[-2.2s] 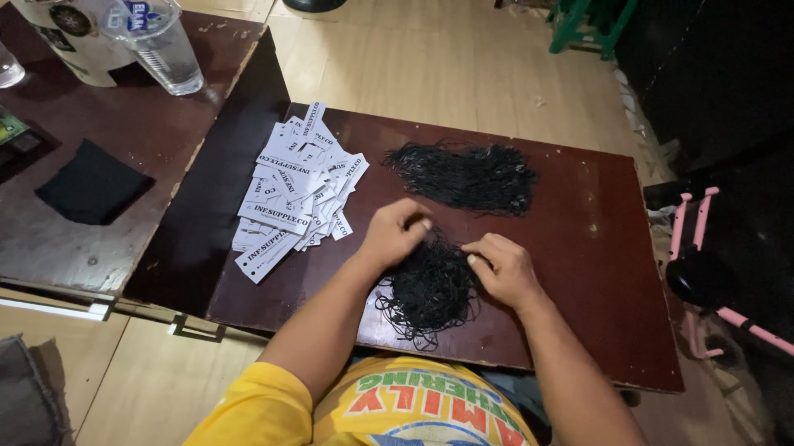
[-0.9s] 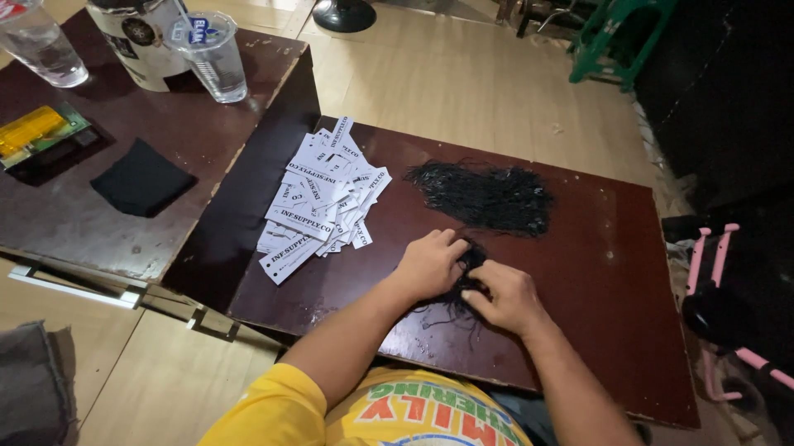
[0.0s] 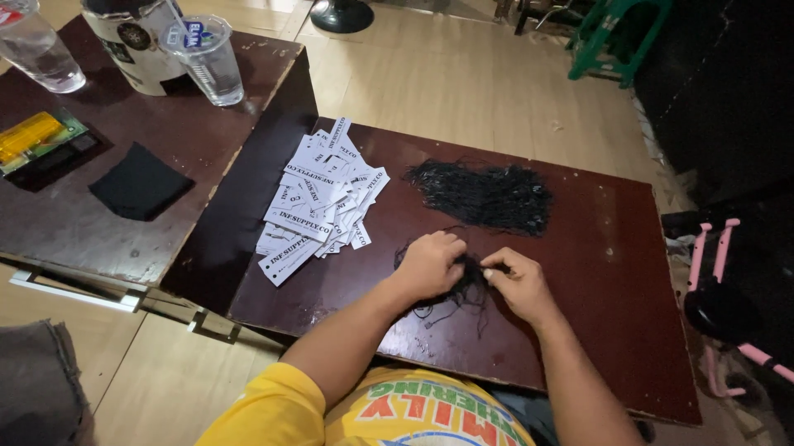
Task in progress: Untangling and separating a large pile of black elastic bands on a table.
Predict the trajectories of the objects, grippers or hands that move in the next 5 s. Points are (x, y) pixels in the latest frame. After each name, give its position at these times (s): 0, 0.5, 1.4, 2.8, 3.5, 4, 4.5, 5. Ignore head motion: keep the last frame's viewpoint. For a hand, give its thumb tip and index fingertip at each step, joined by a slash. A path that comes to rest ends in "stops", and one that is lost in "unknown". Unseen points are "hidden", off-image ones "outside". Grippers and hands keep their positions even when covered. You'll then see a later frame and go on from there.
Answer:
tangled pile of black elastic bands: (454, 285) (451, 292) (456, 308) stops
single black elastic band: hidden (480, 261) (481, 264) (484, 260) (492, 263) (497, 235) (477, 235) (480, 237)
left hand: (460, 267)/(459, 257) (463, 244)/(463, 232) (472, 253)/(481, 230) (487, 285)/(485, 263) (487, 278)/(492, 271) (449, 232)/(451, 233) (431, 231)/(422, 225) (426, 235)/(428, 232)
right hand: (488, 271)/(483, 262) (494, 263)/(486, 256) (489, 262)/(487, 258) (489, 260)/(489, 258) (497, 254)/(498, 252) (547, 242)/(550, 238) (529, 251)/(532, 246) (541, 256)/(533, 248)

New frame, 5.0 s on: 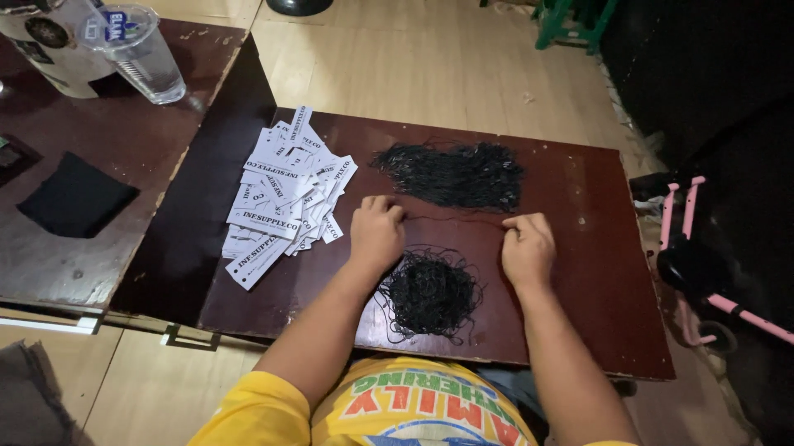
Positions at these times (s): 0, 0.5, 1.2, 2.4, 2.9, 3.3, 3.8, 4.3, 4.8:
left hand: (399, 223)/(400, 219) (403, 225)/(405, 209) (431, 243)/(411, 214) (422, 224)/(403, 193) (434, 237)/(436, 230) (447, 250)/(446, 243) (443, 250)/(437, 246) stops
right hand: (514, 233)/(506, 226) (507, 234)/(502, 225) (507, 235)/(504, 226) (502, 230)/(505, 214) (464, 261)/(462, 257) (468, 256)/(463, 250) (458, 258)/(459, 253) stops

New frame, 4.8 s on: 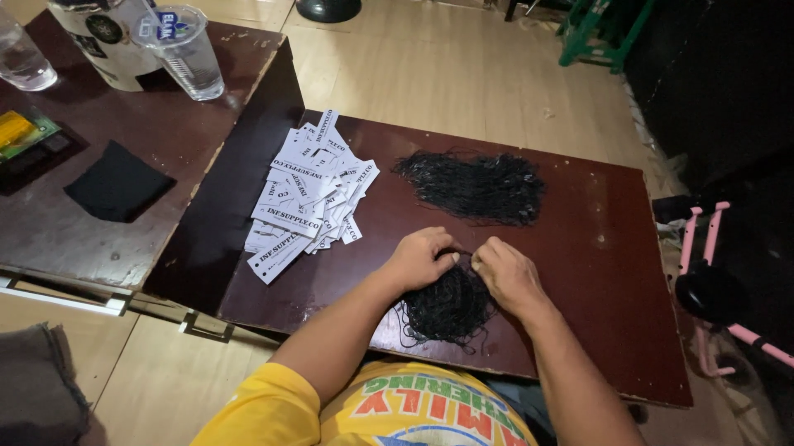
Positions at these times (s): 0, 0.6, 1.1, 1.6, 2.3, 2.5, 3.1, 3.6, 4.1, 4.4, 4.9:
single black elastic band: (463, 251) (464, 252) (471, 255) (489, 232) (495, 258) (491, 225) (467, 225) (480, 222) (472, 223) stops
left hand: (459, 257)/(455, 251) (459, 259)/(453, 251) (477, 278)/(483, 241) (450, 239)/(451, 245) (489, 282)/(495, 268) (440, 221)/(450, 221) (411, 218)/(413, 213) (423, 233)/(430, 219) (420, 230)/(422, 218) (423, 229)/(422, 213) (430, 230)/(434, 204)
right hand: (474, 265)/(478, 262) (474, 260)/(479, 259) (478, 256)/(474, 252) (535, 232)/(531, 229) (505, 241)/(504, 242) (536, 230)/(537, 229) (519, 241)/(519, 234) (539, 238)/(536, 231) (527, 247)/(520, 239) (519, 246)/(520, 233) (516, 244)/(515, 230)

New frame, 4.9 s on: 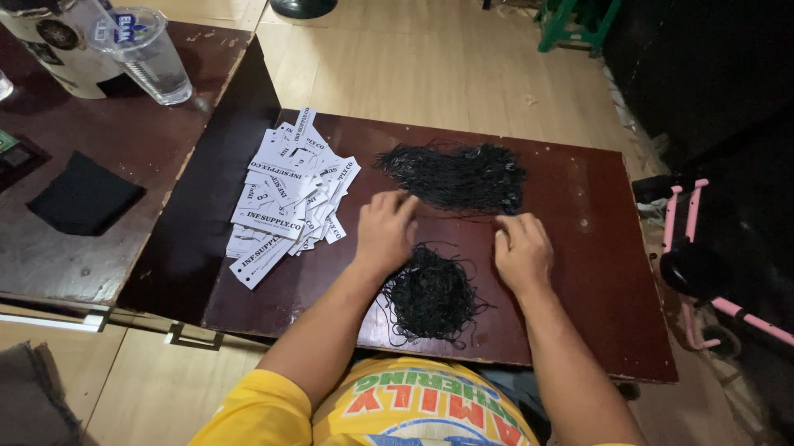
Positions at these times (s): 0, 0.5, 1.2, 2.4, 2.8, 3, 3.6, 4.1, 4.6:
tangled pile of black elastic bands: (429, 295) (429, 295) (429, 295) (433, 284) (437, 285) (437, 280) (429, 288) stops
left hand: (415, 224)/(417, 198) (440, 241)/(438, 215) (438, 239)/(435, 215) (435, 236)/(440, 230) (451, 274)/(445, 253) (444, 256)/(444, 246) (434, 264)/(439, 265) (468, 265)/(470, 235) (447, 243)/(446, 242)
right hand: (500, 233)/(499, 219) (465, 243)/(465, 221) (485, 232)/(477, 217) (460, 255)/(460, 253) (461, 260)/(462, 253) (462, 257)/(464, 253) (485, 242)/(483, 233) (468, 249)/(465, 244) (468, 249)/(464, 241)

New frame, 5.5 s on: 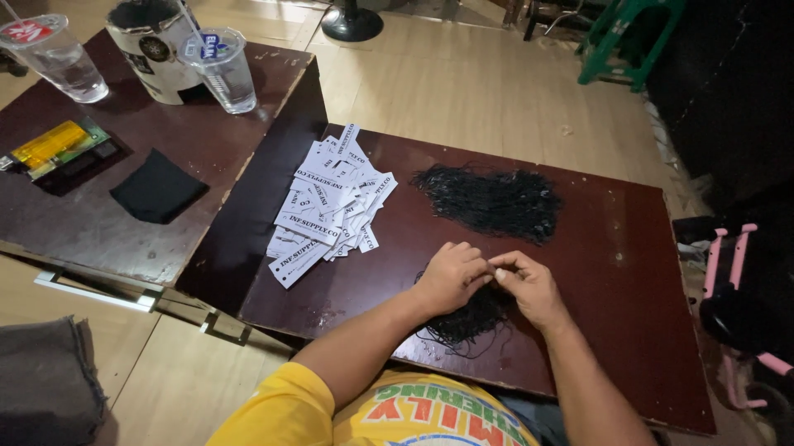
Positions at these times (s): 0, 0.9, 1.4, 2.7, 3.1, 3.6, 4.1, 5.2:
single black elastic band: (491, 266) (498, 265) (511, 261) (486, 231) (483, 234) (485, 236) (486, 224) (492, 226)
left hand: (491, 277)/(480, 277) (479, 280)/(481, 284) (488, 268)/(491, 268) (438, 217)/(432, 217) (432, 219)/(423, 220) (438, 219)/(428, 218) (437, 216)/(427, 218) (454, 229)/(459, 221)
right hand: (496, 272)/(491, 259) (511, 263)/(509, 257) (534, 250)/(536, 249) (540, 244)/(540, 242) (541, 253)/(543, 251) (537, 261)/(538, 261) (539, 245)/(542, 244) (528, 248)/(528, 242)

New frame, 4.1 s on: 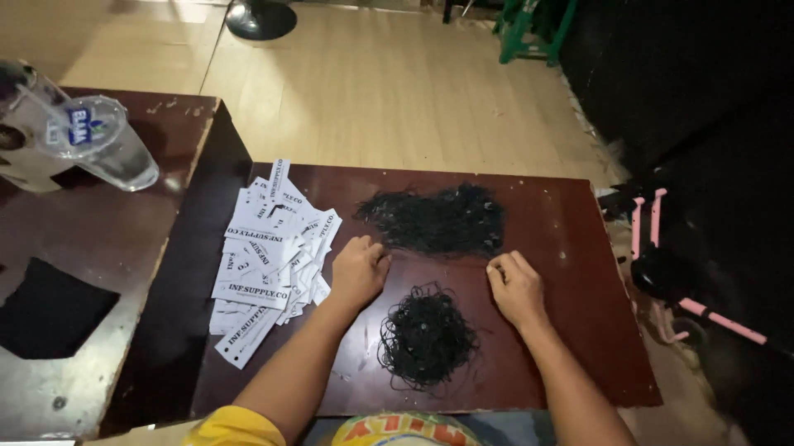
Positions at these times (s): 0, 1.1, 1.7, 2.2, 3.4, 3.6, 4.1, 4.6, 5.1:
single black elastic band: hidden hidden hidden hidden (451, 268) (463, 285) (441, 271) stops
left hand: (389, 258)/(379, 262) (408, 275)/(411, 266) (425, 296)/(431, 279) (418, 283)/(420, 267) (406, 268)/(406, 268) (427, 295)/(421, 291) (390, 271)/(380, 270) (391, 274)/(388, 275) (394, 277)/(392, 268)
right hand: (491, 269)/(493, 268) (481, 275)/(480, 270) (476, 285)/(471, 270) (471, 297)/(465, 285) (504, 268)/(505, 260) (502, 269)/(499, 264) (494, 276)/(496, 272) (505, 277)/(499, 271) (499, 280)/(491, 277)

